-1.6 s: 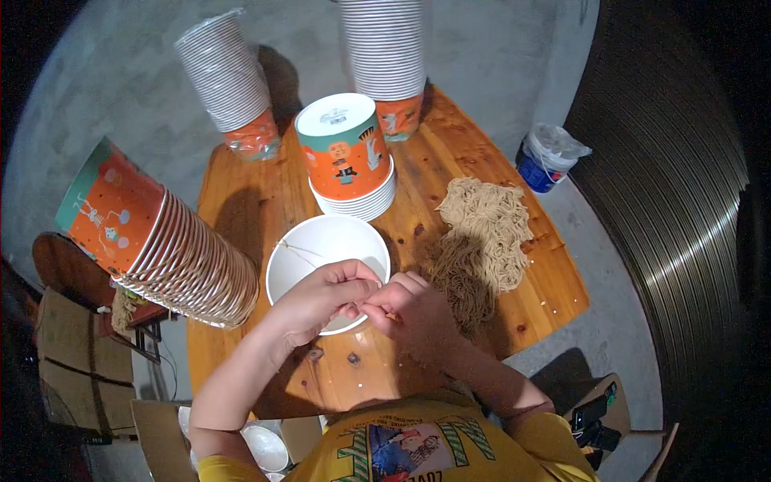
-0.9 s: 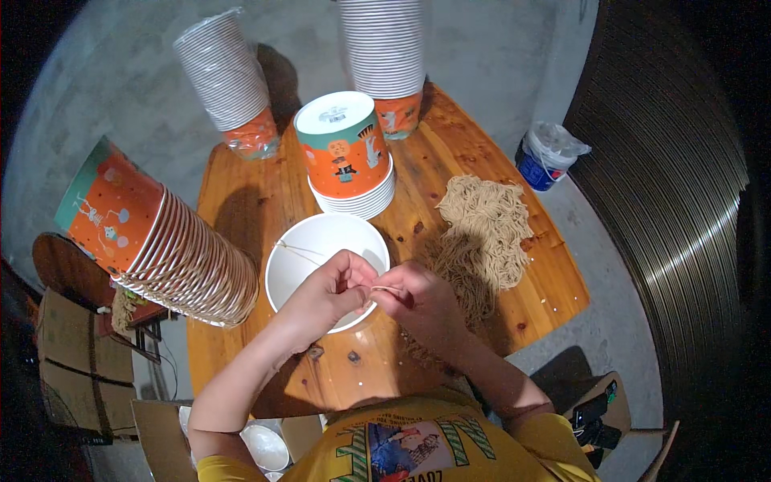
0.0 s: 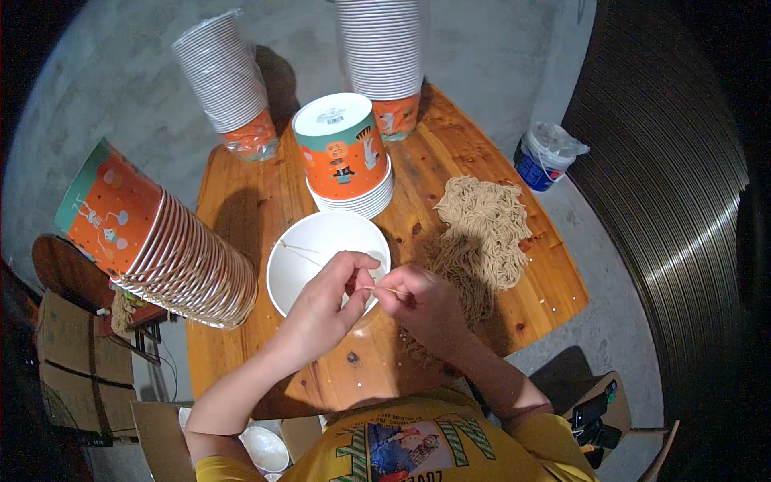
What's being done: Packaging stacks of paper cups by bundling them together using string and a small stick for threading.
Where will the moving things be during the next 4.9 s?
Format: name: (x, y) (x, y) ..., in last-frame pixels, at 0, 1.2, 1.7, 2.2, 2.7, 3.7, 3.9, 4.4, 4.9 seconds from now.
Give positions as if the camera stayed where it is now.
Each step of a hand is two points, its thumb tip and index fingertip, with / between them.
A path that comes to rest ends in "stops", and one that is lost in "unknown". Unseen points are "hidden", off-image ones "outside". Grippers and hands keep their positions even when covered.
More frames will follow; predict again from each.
left hand: (366, 294)/(369, 271) (373, 294)/(368, 278) (374, 290)/(370, 268) (374, 296)/(377, 280) (372, 290)/(372, 286) (377, 287)/(375, 275) (376, 287)/(375, 272) (380, 293)/(377, 271) (375, 291)/(375, 281)
right hand: (379, 295)/(386, 288) (386, 296)/(392, 294) (390, 294)/(394, 295) (389, 295)/(394, 292) (387, 296)/(392, 291) (393, 290)/(397, 292) (391, 292)/(394, 295) (389, 297)/(394, 286) (399, 295)/(401, 288)

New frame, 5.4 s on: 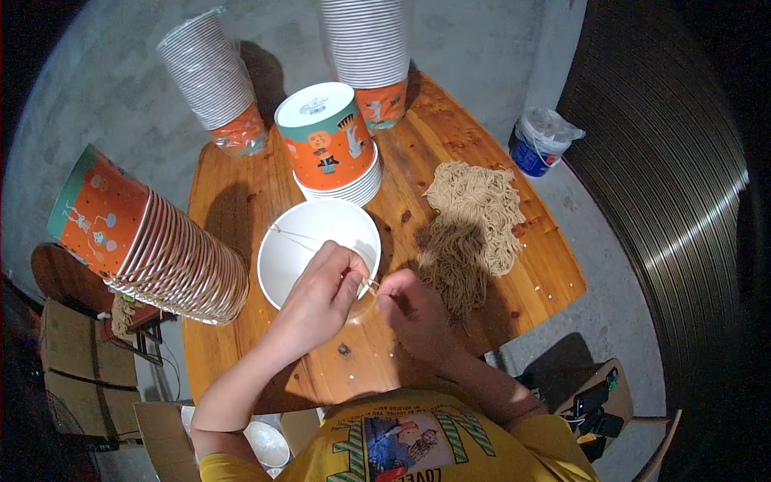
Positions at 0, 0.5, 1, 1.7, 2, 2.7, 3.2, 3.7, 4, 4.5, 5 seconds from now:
orange and green paper cup: (317, 243) (314, 243) (313, 258) (319, 251) (334, 239) (344, 238) (351, 239) (353, 237) (357, 240) (111, 243) (58, 181)
piece of tan string: (306, 242) (305, 240) (334, 268) (337, 281) (349, 292) (360, 275) (364, 281) (376, 214) (399, 197) (222, 182) (87, 186)
left hand: (358, 278)/(355, 274) (348, 289)/(352, 275) (341, 341)/(335, 330) (352, 308)/(363, 312) (343, 296)/(357, 296) (345, 302)/(357, 303) (339, 295)/(348, 297) (309, 293)/(302, 275) (314, 297)/(290, 241) unknown
right hand: (381, 300)/(386, 298) (367, 313)/(370, 311) (378, 330)/(382, 324) (373, 354)/(364, 349) (375, 366)/(360, 358) (370, 354)/(361, 349) (379, 370)/(371, 366) (417, 293)/(404, 272) (426, 229)/(424, 217) (179, 111)/(169, 131) (80, 130)/(77, 125)

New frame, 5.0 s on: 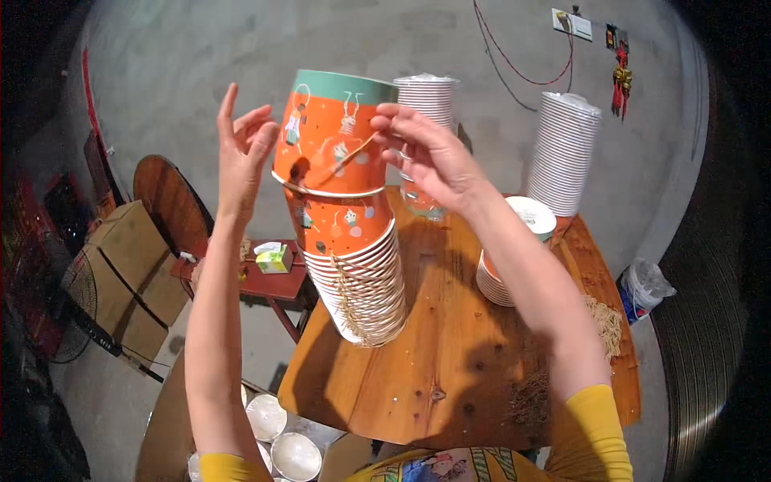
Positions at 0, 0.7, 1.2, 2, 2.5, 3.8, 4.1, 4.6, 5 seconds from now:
orange and green paper cup: (336, 135) (331, 164) (333, 188) (342, 187) stops
orange and green paper cup: (526, 225) (526, 225) (526, 225) (522, 244) (555, 207) (520, 334) (503, 341) (496, 319) (489, 321)
piece of tan string: (345, 161) (368, 211) (368, 244) hidden hidden hidden hidden hidden hidden
left hand: (274, 121)/(235, 90) (307, 184)/(274, 148) (309, 211)/(278, 172) (489, 296)/(471, 274) (487, 260)/(482, 245) (481, 344)/(487, 331) (492, 335)/(494, 326) (487, 357)/(493, 348) (480, 364)/(487, 357)
right hand: (399, 119)/(384, 109) (379, 157)/(380, 161) (380, 206)/(381, 204) (534, 233)/(540, 226) (597, 225)/(600, 216) (544, 372)/(539, 353) (525, 371)/(517, 363) (555, 363)/(555, 360) (552, 360)/(552, 356)

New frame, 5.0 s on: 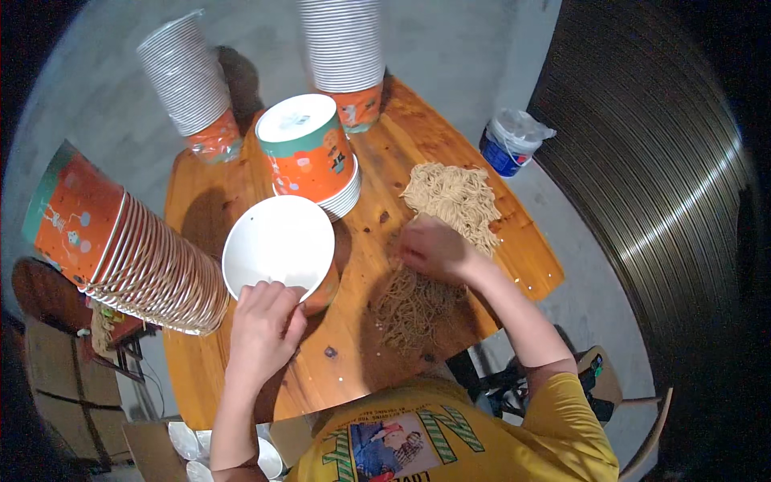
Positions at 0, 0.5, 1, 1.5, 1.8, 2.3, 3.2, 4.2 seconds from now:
piece of tan string: hidden hidden hidden (358, 257) (371, 296) (339, 324) (321, 329) (318, 293)
left hand: (297, 310)/(298, 300) (305, 313)/(300, 291) (319, 306)/(315, 283) (363, 269)/(365, 255) (351, 320)/(358, 322) (335, 331)/(332, 323) (312, 324)/(303, 311) (296, 308)/(293, 290)
right hand: (406, 256)/(405, 250) (402, 258)/(406, 251) (398, 255)/(398, 246) (370, 255)/(373, 247) (399, 251)/(401, 243) (347, 326)/(343, 308) (329, 328)/(335, 321) (321, 301)/(334, 296)

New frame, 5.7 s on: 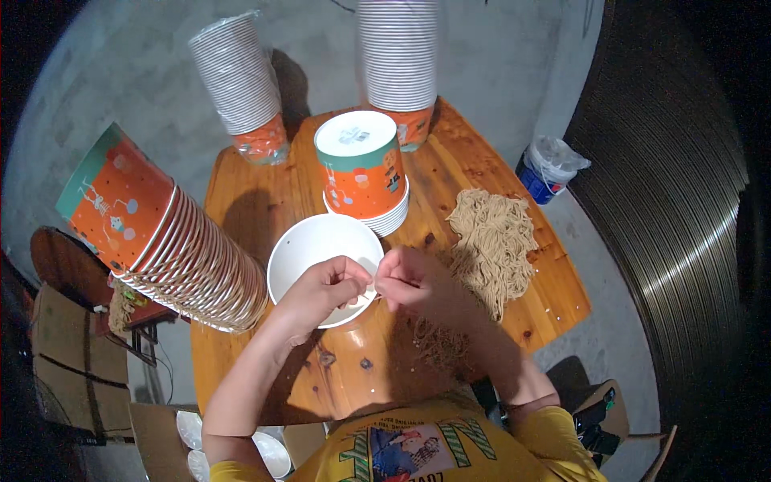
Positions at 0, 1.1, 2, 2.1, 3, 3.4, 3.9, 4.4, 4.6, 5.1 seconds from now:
orange and green paper cup: (325, 259) (333, 256) (333, 249) stops
piece of tan string: (371, 287) (371, 297) (389, 283) (390, 282) (380, 295) (380, 295) (380, 294) (385, 280) (383, 284) (383, 292)
left hand: (364, 287)/(369, 279) (376, 285)/(379, 284) (371, 286)/(382, 257) (368, 290)/(379, 260) (364, 283)/(359, 280) stops
right hand: (380, 282)/(380, 278) (371, 307)/(381, 302) (382, 289)/(386, 285) (382, 288)/(387, 285) (381, 296)/(386, 289) (381, 295)/(385, 289) (381, 296)/(385, 289) (380, 284)/(387, 284) (379, 287)/(387, 286) (377, 291)/(385, 287)

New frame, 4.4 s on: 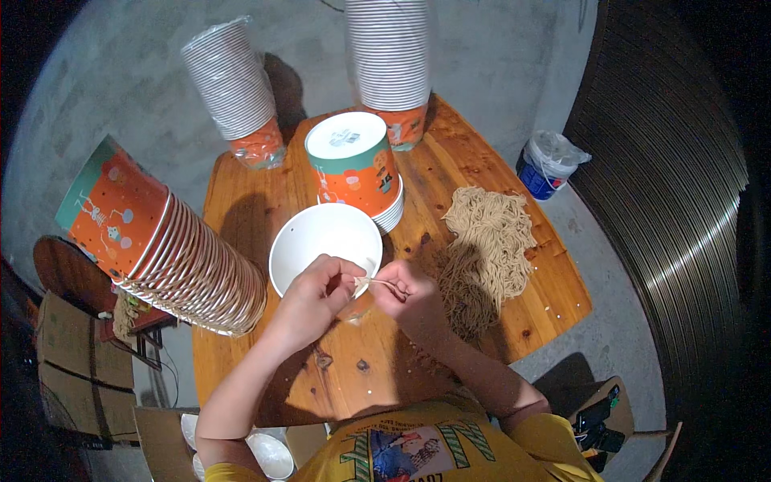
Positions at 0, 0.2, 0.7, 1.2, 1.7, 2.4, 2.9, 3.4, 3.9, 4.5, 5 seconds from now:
orange and green paper cup: (326, 248) (326, 248) (326, 248) (323, 245) (324, 244) (331, 243) (336, 244) (337, 243) (341, 245) (343, 249) (345, 254)
piece of tan string: (378, 282) (376, 286) (376, 294) (370, 277) (383, 279) (379, 284) (383, 285) (371, 294) (369, 301) (362, 309) (367, 318)
left hand: (351, 285)/(355, 277) (356, 287)/(356, 280) (357, 283)/(352, 280) (359, 282)/(359, 269) (362, 279)/(361, 265) (365, 283)/(365, 268) (365, 291)/(365, 275) (360, 282)/(357, 280) (360, 284)/(358, 280) (351, 283)/(348, 277) (363, 329)/(377, 331)
right hand: (374, 286)/(380, 285) (372, 289)/(380, 287) (370, 293)/(377, 289) (375, 280)/(379, 282) (381, 284)/(386, 273) (378, 287)/(381, 278) (382, 286)/(384, 283) (383, 301)/(380, 302) (377, 312)/(379, 319) (367, 327)/(370, 330) (375, 357)/(375, 351)

